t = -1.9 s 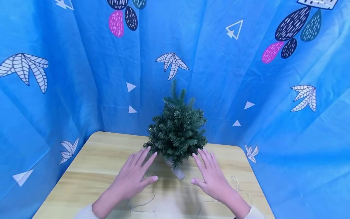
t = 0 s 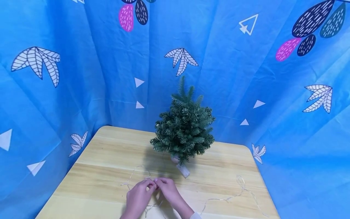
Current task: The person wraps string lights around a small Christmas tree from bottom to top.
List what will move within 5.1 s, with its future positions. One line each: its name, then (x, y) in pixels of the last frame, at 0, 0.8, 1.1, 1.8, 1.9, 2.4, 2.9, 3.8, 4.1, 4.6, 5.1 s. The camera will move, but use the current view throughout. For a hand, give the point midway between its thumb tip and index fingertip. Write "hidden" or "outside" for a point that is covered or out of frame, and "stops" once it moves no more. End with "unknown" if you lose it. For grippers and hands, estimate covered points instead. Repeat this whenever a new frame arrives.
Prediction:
white wire string lights: (155, 182) (174, 188) (178, 189) (178, 178) (178, 175) (180, 165) (180, 156) (190, 145) (192, 147) (197, 154) (209, 161)
left hand: (154, 187) (176, 184) (174, 190) (157, 178) (154, 174) (145, 159) (144, 146) (156, 138) (157, 139) (172, 148) (204, 160)
right hand: (151, 183) (173, 192) (179, 190) (192, 181) (194, 180) (201, 173) (202, 166) (220, 153) (220, 159) (217, 163) (212, 163)

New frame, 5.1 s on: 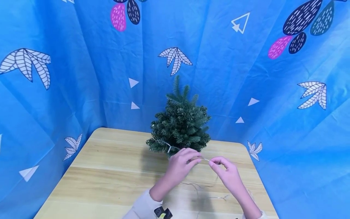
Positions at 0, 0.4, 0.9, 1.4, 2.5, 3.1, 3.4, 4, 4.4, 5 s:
white wire string lights: (205, 159) (208, 162) (210, 161) (213, 159) (220, 158) (218, 162) (228, 157) (236, 158) (237, 159) (243, 152)
left hand: (200, 159) (205, 162) (201, 160) (198, 157) (197, 153) (200, 155) (215, 156) (238, 158) (236, 158) (241, 144)
right hand: (208, 163) (207, 164) (215, 165) (229, 164) (253, 168) (257, 168) (248, 164) (235, 161) (236, 160) (241, 160)

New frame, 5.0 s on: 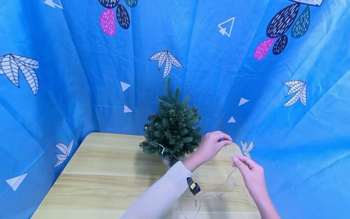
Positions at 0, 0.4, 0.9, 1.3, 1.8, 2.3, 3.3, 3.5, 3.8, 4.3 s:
white wire string lights: (234, 149) (236, 137) (233, 134) (227, 130) (216, 129) (213, 128) (216, 144) (217, 145) (219, 148) (219, 140)
left hand: (231, 142) (234, 122) (231, 107) (223, 100) (209, 93) (196, 100) (216, 136) (218, 142) (219, 147) (217, 130)
right hand: (232, 158) (231, 157) (226, 156) (223, 156) (216, 156) (214, 154) (213, 151) stops

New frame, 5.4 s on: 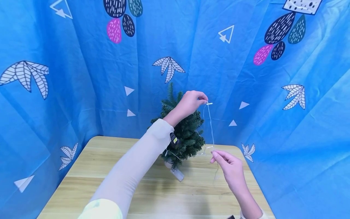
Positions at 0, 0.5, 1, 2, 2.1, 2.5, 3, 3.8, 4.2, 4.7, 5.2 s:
white wire string lights: (212, 130) (207, 131) (201, 123) (190, 121) (189, 120) (183, 122) (178, 127) (173, 131) (169, 140) (169, 147) (173, 147)
left hand: (206, 102) (199, 92) (194, 83) (174, 71) (171, 71) (161, 72) (148, 85) (142, 97) (143, 111) (147, 121) (146, 127)
right hand: (210, 153) (207, 155) (202, 157) (198, 158) (197, 158) (193, 158) (191, 162) (200, 168) (199, 176) (209, 179) (217, 176)

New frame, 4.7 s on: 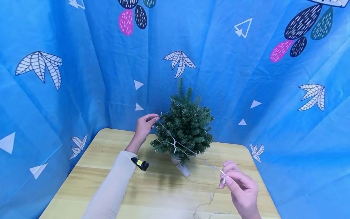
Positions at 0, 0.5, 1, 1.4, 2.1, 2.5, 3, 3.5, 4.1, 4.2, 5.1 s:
white wire string lights: (178, 144) (183, 144) (185, 150) (213, 157) (219, 164) (214, 149) (214, 134) (224, 123) (232, 122) (233, 123) (203, 132)
left hand: (156, 116) (155, 123) (173, 136) (209, 158) (219, 162) (210, 145) (206, 127) (216, 115) (224, 121) (225, 122) (251, 142)
right hand: (220, 179) (228, 177) (226, 171) (221, 170) (221, 169) (226, 168) (235, 165) (248, 164) (257, 161) (257, 159) (250, 149)

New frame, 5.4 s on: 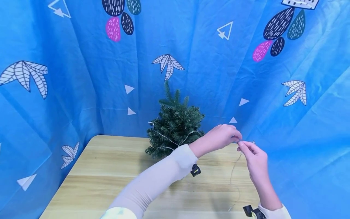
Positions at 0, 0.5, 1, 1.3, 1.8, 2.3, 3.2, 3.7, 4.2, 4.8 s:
white wire string lights: (192, 132) (191, 132) (212, 130) (208, 124) (207, 116) (194, 126) (183, 129) (184, 128) stops
left hand: (239, 141) (236, 131) (224, 106) (216, 98) (199, 86) (183, 78) (175, 89) (184, 110) (183, 126) (176, 98)
right hand: (237, 144) (234, 142) (227, 144) (221, 146) (209, 149) (197, 148) (193, 145) (194, 143) (193, 143) (182, 142)

